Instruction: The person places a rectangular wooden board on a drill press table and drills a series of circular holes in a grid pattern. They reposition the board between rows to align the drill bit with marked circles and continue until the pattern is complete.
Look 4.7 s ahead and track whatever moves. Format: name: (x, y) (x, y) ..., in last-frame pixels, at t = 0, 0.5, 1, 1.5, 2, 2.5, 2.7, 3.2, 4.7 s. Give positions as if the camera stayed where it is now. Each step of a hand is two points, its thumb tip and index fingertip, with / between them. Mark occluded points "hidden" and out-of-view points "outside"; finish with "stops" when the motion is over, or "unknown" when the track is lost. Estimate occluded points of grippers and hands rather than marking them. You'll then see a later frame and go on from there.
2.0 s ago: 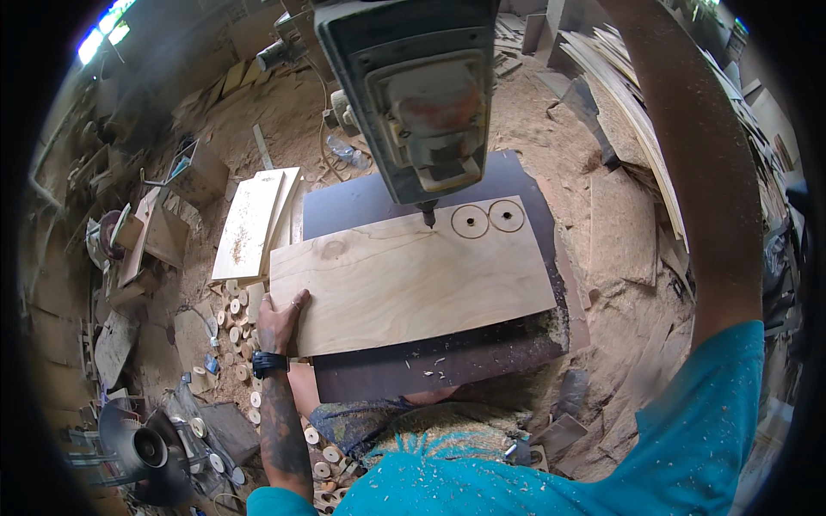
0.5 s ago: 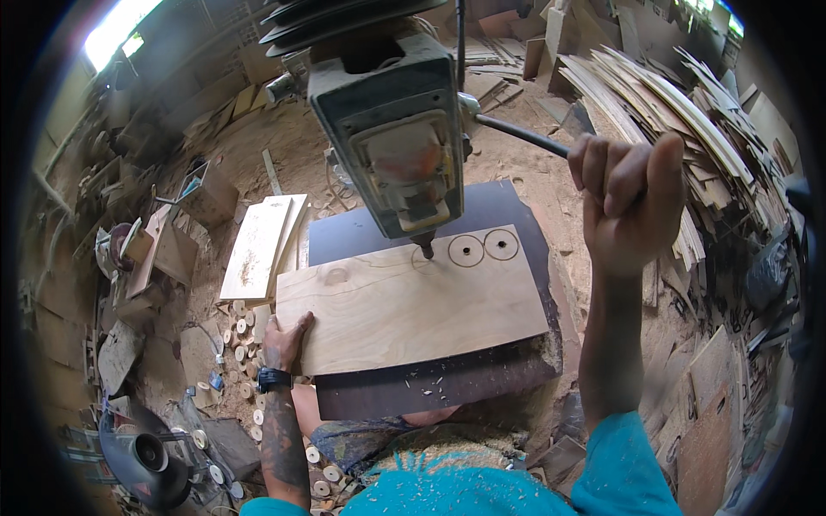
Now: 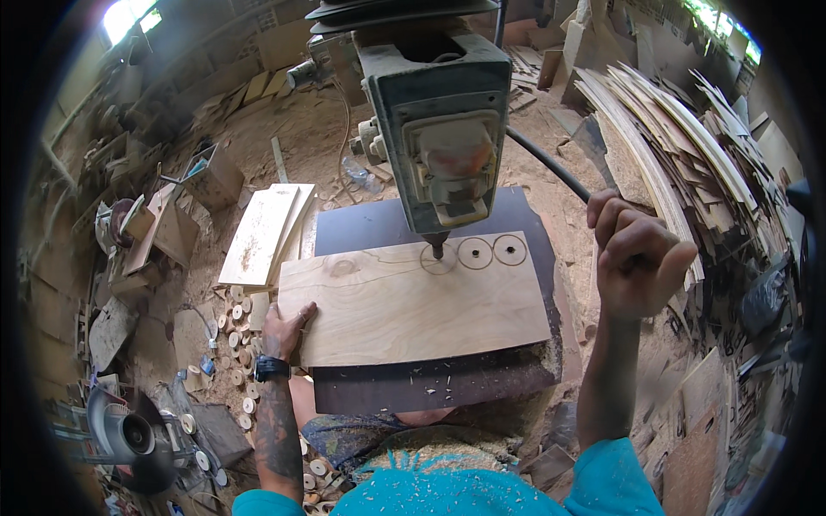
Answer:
rectangular plywood board with circular cuts: (413, 303) (413, 303) (411, 302) (411, 301) (410, 302) (410, 303) (409, 302) (408, 301) (439, 296)
black drill press feed lever: (568, 181) (546, 177) (558, 197) (556, 213) (556, 219) (552, 225) (550, 225) (629, 162) outside
left hand: (312, 305)/(289, 305) (314, 305)/(289, 305) (315, 305)/(290, 308) (317, 305)/(290, 307) (317, 307)/(291, 308) (317, 307)/(290, 307) (318, 307)/(289, 308) (316, 304)/(290, 307) (343, 308)/(314, 297)
right hand: (700, 255)/(610, 266) (556, 179)/(552, 170) (543, 203)/(568, 236) (532, 229)/(553, 248) (532, 229)/(544, 247) (529, 226)/(538, 246) (527, 227)/(536, 246) (658, 93)/(625, 93) outside

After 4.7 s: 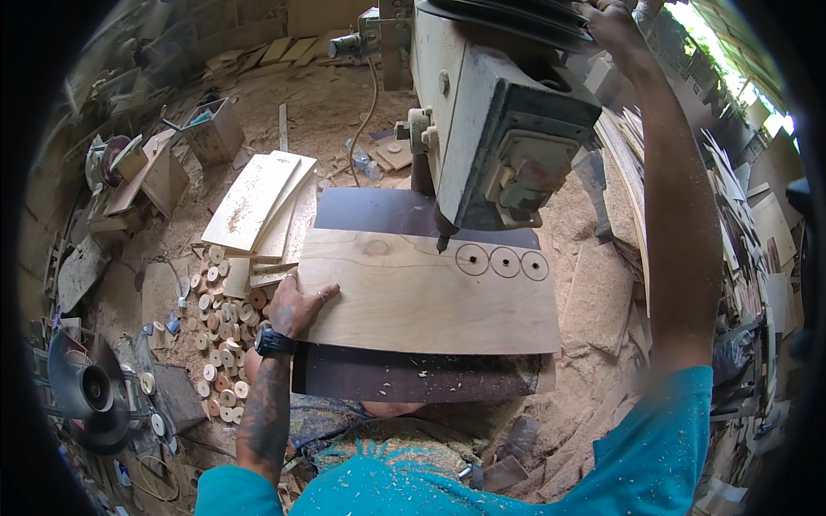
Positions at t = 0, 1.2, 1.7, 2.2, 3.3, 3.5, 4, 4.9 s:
black drill press feed lever: (596, 10) (611, 142) (603, 182) (590, 218) (565, 249) (564, 250) (588, 178) (611, 45)
left hand: (334, 289)/(304, 273) (332, 286)/(313, 270) (322, 277)/(303, 270) (326, 277)/(304, 269) (327, 280)/(307, 272) (328, 281)/(307, 274) (327, 286)/(306, 273) (332, 298)/(307, 268)
right hand: outside/(564, 4) (702, 118)/(673, 152) (697, 198)/(657, 243) (691, 262)/(620, 290) (548, 235)/(551, 268) (546, 236)/(549, 268) (536, 247)/(537, 258) (625, 25)/(614, 22)

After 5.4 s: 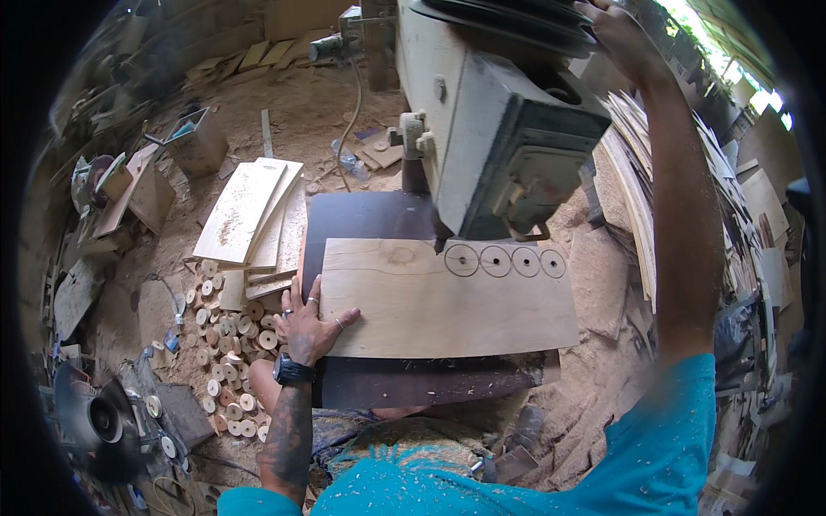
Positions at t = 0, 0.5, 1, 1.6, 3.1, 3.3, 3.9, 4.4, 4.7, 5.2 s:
black drill press feed lever: (601, 13) (596, 25) (593, 34) (617, 103) (584, 232) (582, 237) hidden hidden hidden (600, 64)
left hand: (356, 315)/(314, 281) (366, 313)/(322, 281) (368, 314)/(325, 281) (362, 308)/(324, 284) (338, 298)/(327, 294) stops
right hand: (572, 1)/outside outside outside (677, 73)/(652, 56) (554, 236)/(572, 240) (556, 230)/(563, 260) (553, 240)/(555, 257) (549, 256)/(550, 257) (543, 245)/(545, 244) (637, 26)/(608, 20)

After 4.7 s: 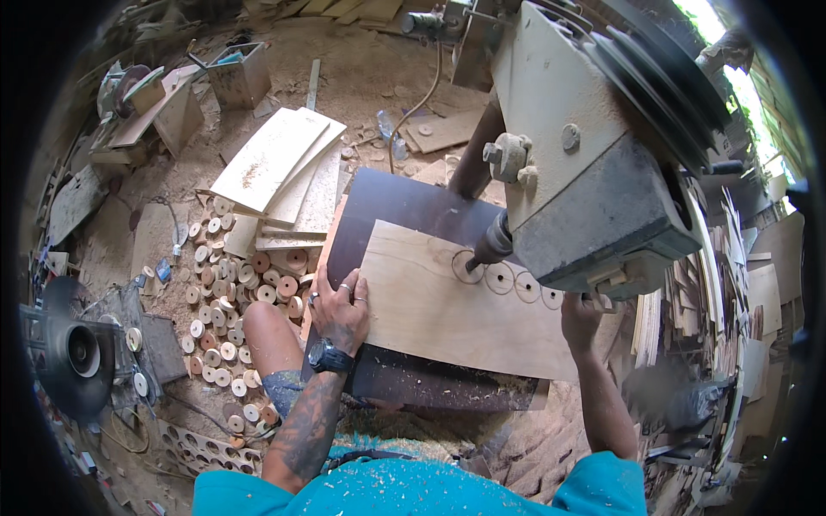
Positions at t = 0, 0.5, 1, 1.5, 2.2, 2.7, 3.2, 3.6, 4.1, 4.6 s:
rectangular plywood board with circular cuts: (472, 306) (474, 303) (497, 311) stops
black drill press feed lever: hidden (682, 151) (675, 111) (676, 111) (677, 137) (667, 241) (643, 264) (636, 283) (615, 284) (600, 288)
left hand: (360, 282)/(353, 271) (359, 279)/(353, 268) (389, 290)/(380, 278) (396, 292)/(387, 280) (393, 291)/(386, 280) (388, 302)/(381, 296) (386, 301)/(378, 296) (387, 303)/(382, 299) stops
right hand: (567, 284)/(568, 282) (728, 135)/(704, 115) (675, 82)/(667, 68) (678, 84)/(671, 70) (714, 114)/(700, 100) (743, 269)/(708, 278) (704, 312)/(665, 331) (682, 357)/(630, 341) (595, 280)/(606, 283) (588, 278)/(583, 304)

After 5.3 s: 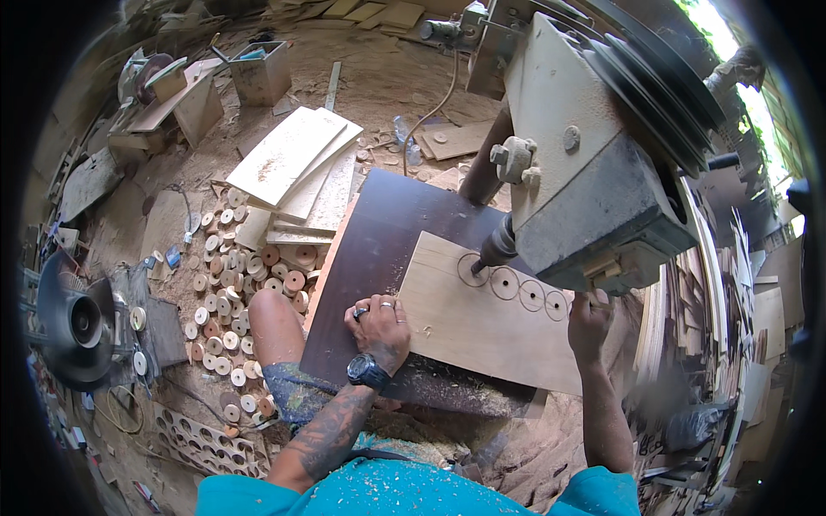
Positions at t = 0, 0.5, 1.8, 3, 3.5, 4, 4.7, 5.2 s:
rectangular plywood board with circular cuts: (499, 316) (499, 316) (448, 325) (366, 318) stops
black drill press feed lever: hidden hidden (671, 116) (673, 108) (694, 136) (703, 180) (652, 274) (631, 294)
left hand: (397, 304)/(392, 301) (396, 303)/(393, 300) (311, 263)/(304, 272) (263, 342)/(263, 325) (262, 342)/(261, 328) (260, 340)/(260, 326) (261, 331)/(252, 347) (260, 331)/(249, 351)
right hand: (578, 288)/(575, 297) (573, 277)/(569, 286) (677, 90)/(671, 81) (678, 88)/(675, 76) (705, 112)/(702, 96) (731, 174)/(728, 155) (713, 327)/(678, 333) (693, 343)/(636, 332)

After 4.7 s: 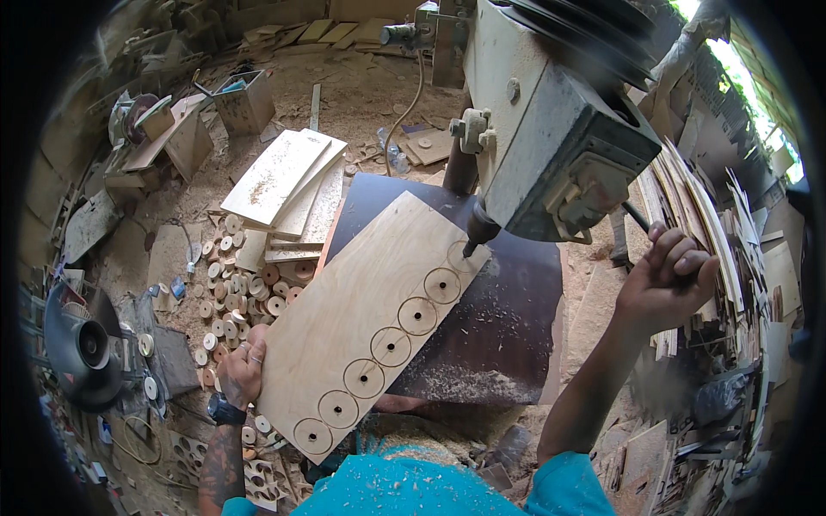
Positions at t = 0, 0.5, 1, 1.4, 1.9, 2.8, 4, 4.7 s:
black drill press feed lever: (640, 219) (620, 242) (612, 256) (603, 263) (630, 243) (686, 196) (670, 75) (671, 73)
left hand: (261, 341)/(256, 359) (260, 341)/(252, 363) (261, 340)/(251, 363) (263, 340)/(253, 363) (262, 341)/(252, 362) (280, 349)/(260, 342) (277, 327)/(258, 323) (275, 321)/(255, 321)
right hand: (719, 262)/(681, 275) (699, 280)/(635, 281) (587, 257)/(604, 264) (587, 254)/(590, 278) (571, 258)/(571, 267) (743, 181)/(702, 159) (659, 64)/(651, 50) (665, 60)/(664, 44)

